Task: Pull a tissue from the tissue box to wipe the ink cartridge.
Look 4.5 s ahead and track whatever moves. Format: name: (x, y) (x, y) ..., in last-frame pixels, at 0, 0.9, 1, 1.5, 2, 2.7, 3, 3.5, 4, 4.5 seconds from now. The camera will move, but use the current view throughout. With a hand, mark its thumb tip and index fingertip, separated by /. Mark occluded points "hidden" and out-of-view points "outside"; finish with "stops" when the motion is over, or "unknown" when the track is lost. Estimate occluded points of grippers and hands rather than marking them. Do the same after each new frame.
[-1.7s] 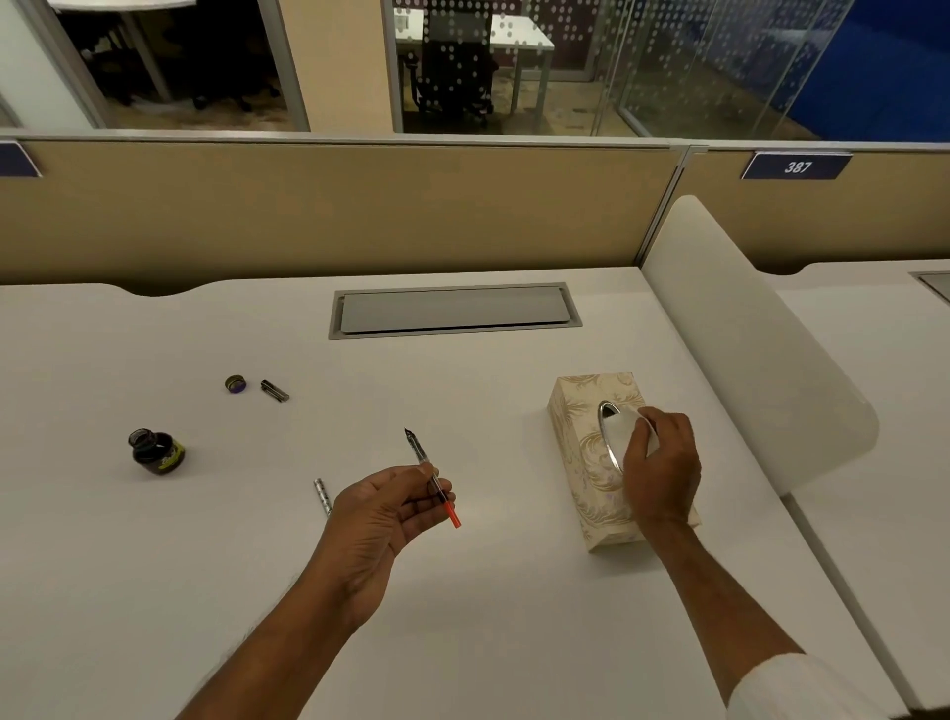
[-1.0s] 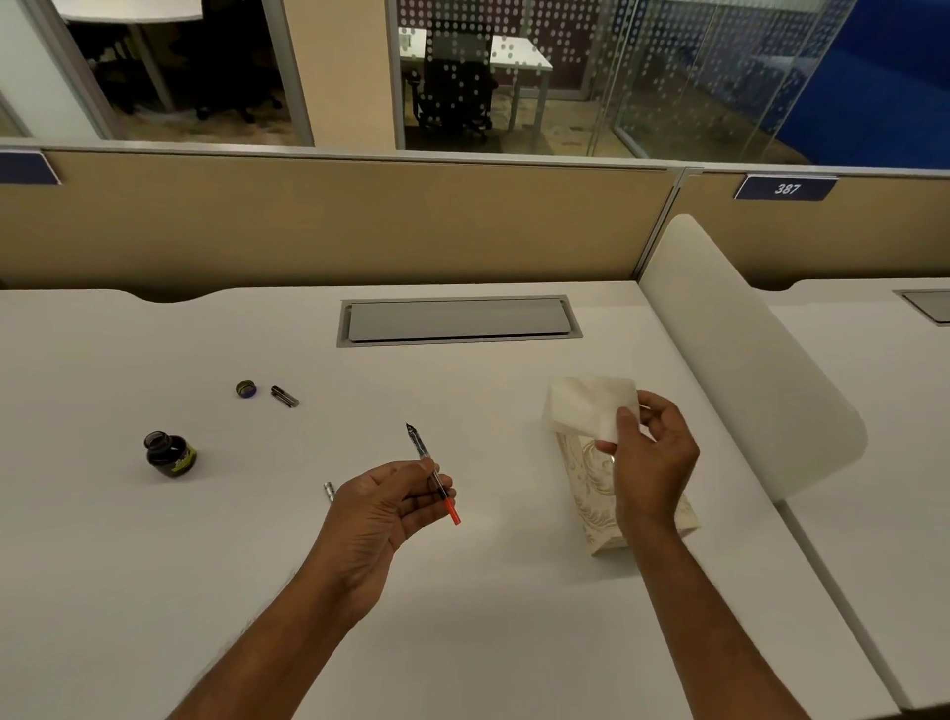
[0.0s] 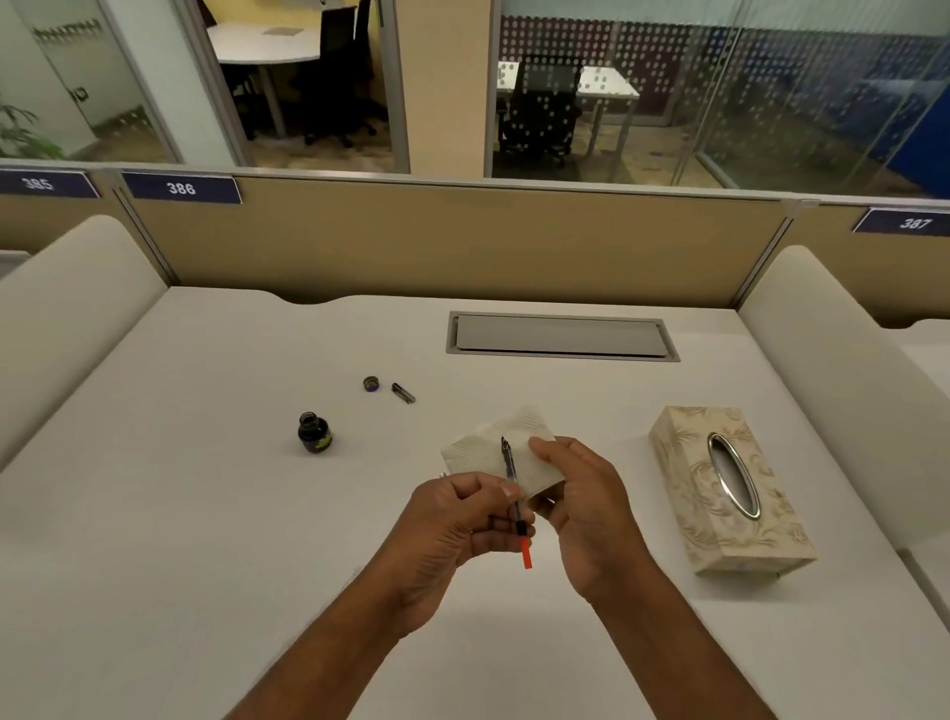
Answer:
white paper tissue: (497, 453) (468, 487) (465, 490) (450, 501) (453, 506) (454, 507) (471, 492) (466, 494) (474, 494) (460, 499)
pen nib section with red-ended ink cartridge: (517, 500) (487, 544) (483, 547) (478, 570) (474, 575) (473, 580) (482, 584) (469, 582) (450, 569) (449, 571)
left hand: (513, 484)/(525, 499) (489, 530)/(497, 541) (485, 534)/(496, 546) (478, 548)/(489, 560) (476, 555)/(489, 561) (478, 561)/(491, 573) (481, 567)/(494, 579) (471, 564)/(484, 575) (449, 557)/(466, 563) (444, 558)/(463, 569)
right hand: (534, 446)/(521, 448) (491, 492)/(461, 486) (494, 477)/(457, 481) (473, 504)/(441, 511) (471, 508)/(439, 514) (472, 505)/(452, 509) (483, 487)/(463, 487) (534, 470)/(464, 487) (494, 513)/(457, 494) (460, 535)/(437, 494)

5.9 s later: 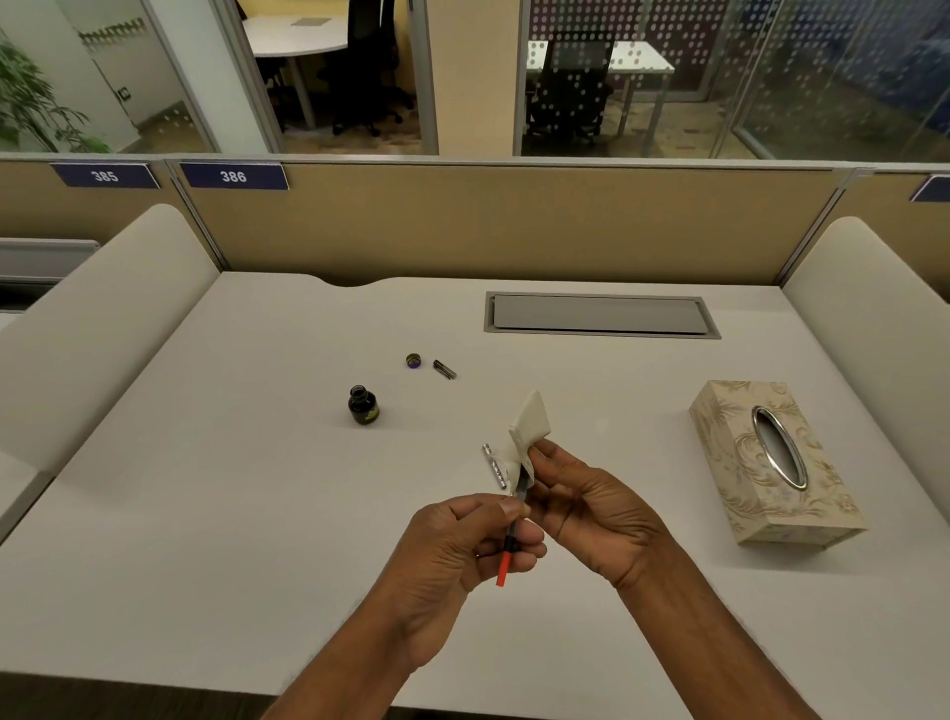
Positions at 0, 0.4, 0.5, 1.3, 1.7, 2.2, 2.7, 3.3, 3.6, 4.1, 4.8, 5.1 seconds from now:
white paper tissue: (524, 438) (526, 433) (527, 432) (525, 429) (519, 430) (534, 415) (558, 424) (515, 474) (502, 489) (496, 493) (471, 504) (468, 503)
pen nib section with red-ended ink cartridge: (514, 523) (517, 519) (519, 519) (524, 519) (518, 520) (512, 516) (492, 492) (475, 465) (468, 468) (466, 466) (473, 470) (470, 475)
left hand: (514, 504)/(533, 514) (519, 500)/(539, 508) (521, 501)/(541, 510) (523, 501)/(545, 511) (520, 503)/(541, 511) (511, 503)/(531, 510) (494, 488)/(509, 488) (475, 462)/(496, 453) (472, 467)/(490, 459) (460, 463)/(490, 451) (468, 466)/(490, 446) (467, 470)/(487, 450)
right hand: (528, 459)/(508, 438) (535, 457)/(508, 432) (529, 449)/(514, 430) (536, 450)/(544, 429) (531, 450)/(544, 432) (544, 433)/(547, 417) (562, 442)/(556, 423) (528, 493)/(525, 466) (507, 500)/(508, 465) (512, 507)/(508, 497) (486, 502)/(480, 488) (484, 507)/(475, 493)

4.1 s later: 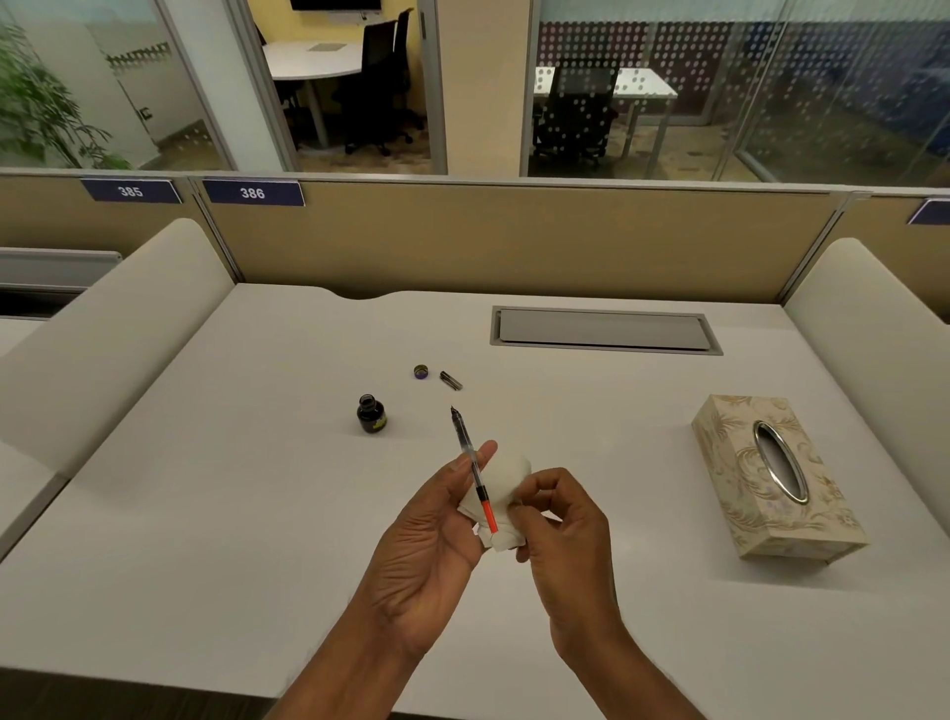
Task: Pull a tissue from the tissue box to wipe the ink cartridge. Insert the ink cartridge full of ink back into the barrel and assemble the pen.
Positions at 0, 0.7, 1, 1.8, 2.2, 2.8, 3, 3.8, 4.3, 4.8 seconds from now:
white paper tissue: (502, 496) (478, 506) (475, 504) (450, 503) (420, 486) (408, 476) (409, 474) (435, 434) (448, 427) (459, 433)
pen nib section with red-ended ink cartridge: (473, 469) (480, 473) (477, 478) (447, 481) (414, 465) (404, 459) (405, 456) (430, 420) (444, 414) (454, 416)
patterned silver pen barrel: (498, 474) (498, 474) (498, 474) (498, 474) (498, 474) (494, 472) (488, 468) (451, 474) (466, 467) (475, 467)
left hand: (468, 465)/(497, 455) (475, 469)/(497, 450) (474, 472)/(494, 454) (448, 477)/(465, 462) (411, 460)/(428, 445) (396, 451)/(414, 440) (397, 449)/(415, 439) (430, 415)/(443, 403) (440, 406)/(451, 395) (450, 410)/(462, 398)
right hand: (516, 511)/(513, 500) (492, 504)/(487, 490) (490, 509)/(481, 495) (520, 499)/(509, 506) (523, 508)/(524, 514) (496, 485)/(508, 487) (497, 480)/(502, 491) (466, 512)/(468, 517) (480, 496)/(484, 501) (487, 498)/(492, 499)

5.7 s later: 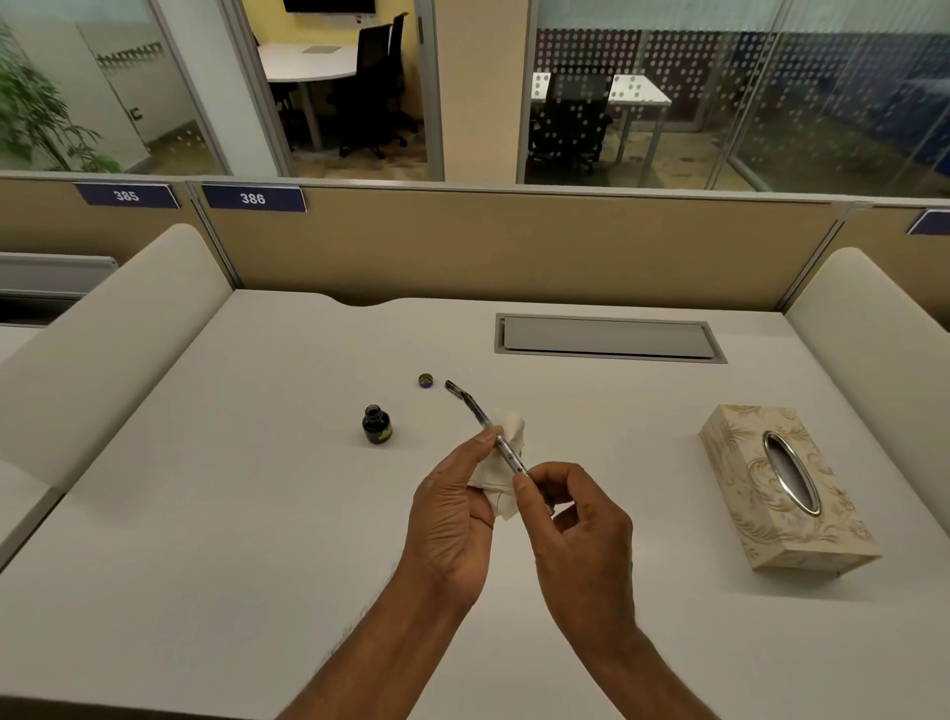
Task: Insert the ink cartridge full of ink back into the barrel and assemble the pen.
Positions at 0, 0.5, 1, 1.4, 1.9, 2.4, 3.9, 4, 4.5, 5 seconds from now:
white paper tissue: (499, 466) (497, 465) (495, 466) (494, 472) (463, 469) (442, 469) stops
pen nib section with red-ended ink cartridge: (487, 425) (484, 422) (479, 431) (475, 435) (445, 436) (421, 431) stops
patterned silver pen barrel: (515, 465) (515, 465) (510, 469) (506, 472) (485, 489) (439, 461) (453, 460) (455, 461) (452, 460) (437, 447)
left hand: (496, 440)/(507, 425) (486, 428)/(502, 424) (485, 434)/(494, 422) (481, 438)/(495, 426) (447, 438)/(463, 429) (422, 436)/(441, 427) stops
right hand: (521, 481)/(522, 485) (524, 489)/(525, 490) (525, 489)/(519, 491) (521, 485)/(511, 495) (474, 485)/(484, 483) (450, 468)/(445, 488) (442, 448)/(445, 458) (441, 454)/(452, 460) (443, 450)/(445, 458) (449, 454)/(445, 472)

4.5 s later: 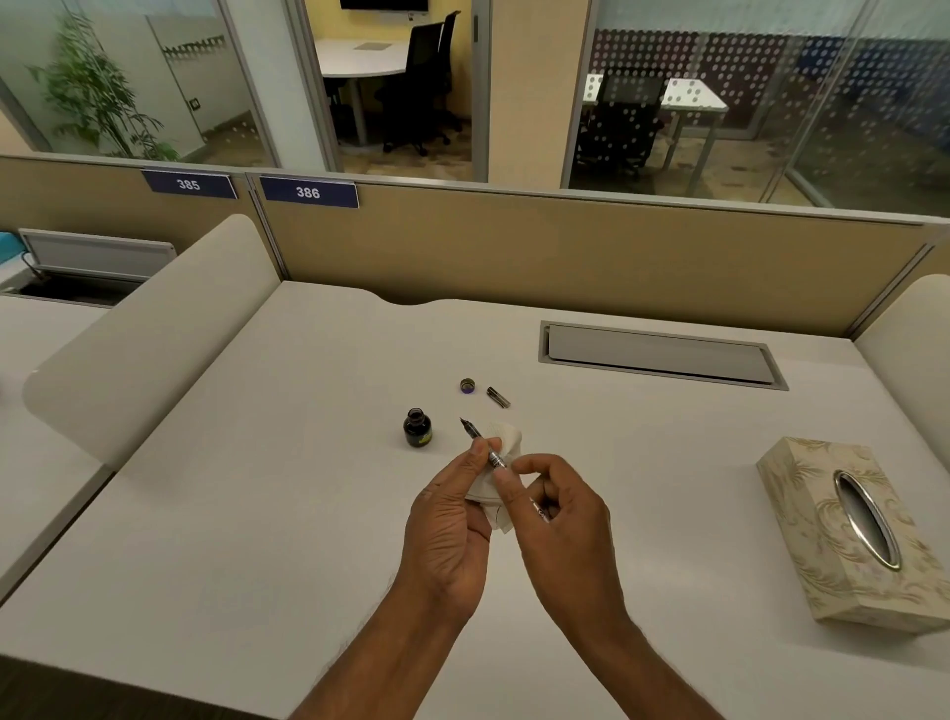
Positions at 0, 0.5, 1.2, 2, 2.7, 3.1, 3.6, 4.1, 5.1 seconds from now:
white paper tissue: (497, 478) (496, 483) (502, 485) (509, 479) (508, 487) (506, 479) (479, 488) (454, 472) (449, 477)
pen nib section with red-ended ink cartridge: (481, 439) (481, 441) (489, 443) (495, 448) (497, 458) (494, 452) (495, 437) (496, 448) (495, 464)
patterned silver pen barrel: (520, 485) (504, 469) (507, 473) (527, 501) (513, 486) (508, 477) (501, 467) (503, 470) (504, 491)
left hand: (485, 449)/(501, 441) (488, 451)/(503, 443) (494, 455)/(507, 447) (500, 460)/(513, 450) (500, 469)/(513, 462) (500, 463)/(512, 457) (480, 462)/(484, 452) (452, 462)/(448, 447) (451, 469)/(448, 451)
right hand: (507, 472)/(508, 480) (512, 476)/(506, 494) (513, 483)/(512, 501) (511, 491)/(525, 510) (516, 491)/(521, 526) (514, 486)/(511, 516) (501, 469)/(496, 488) (505, 472)/(502, 481) (501, 490)/(502, 497)

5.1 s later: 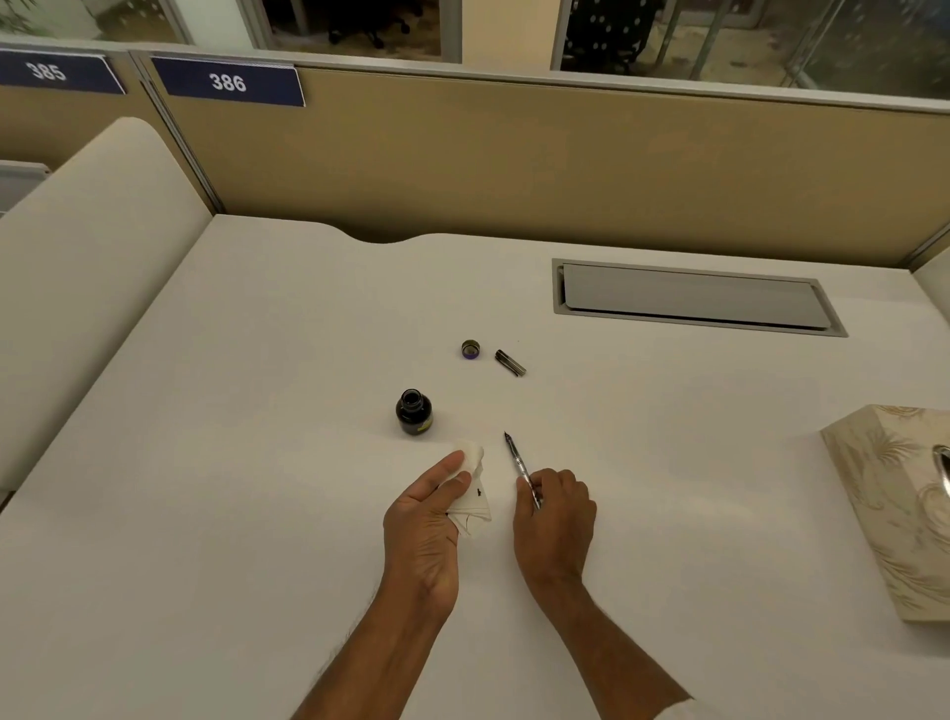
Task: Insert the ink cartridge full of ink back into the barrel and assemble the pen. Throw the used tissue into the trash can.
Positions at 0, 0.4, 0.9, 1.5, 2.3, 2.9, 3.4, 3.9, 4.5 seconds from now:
white paper tissue: (469, 491) (469, 494) (464, 499) (460, 500) (471, 494) (501, 482) (572, 558) outside outside
left hand: (471, 482)/(463, 456) (467, 481)/(462, 456) (461, 488)/(457, 462) (458, 490)/(454, 464) (467, 479)/(466, 452) (493, 491)/(497, 461) (566, 576)/(556, 524) outside outside
right hand: (526, 486)/(529, 496) (524, 487)/(530, 494) (519, 488)/(531, 494) (518, 491)/(531, 492) (518, 488)/(534, 485) (505, 487)/(512, 485) (572, 570)/(587, 555) outside outside

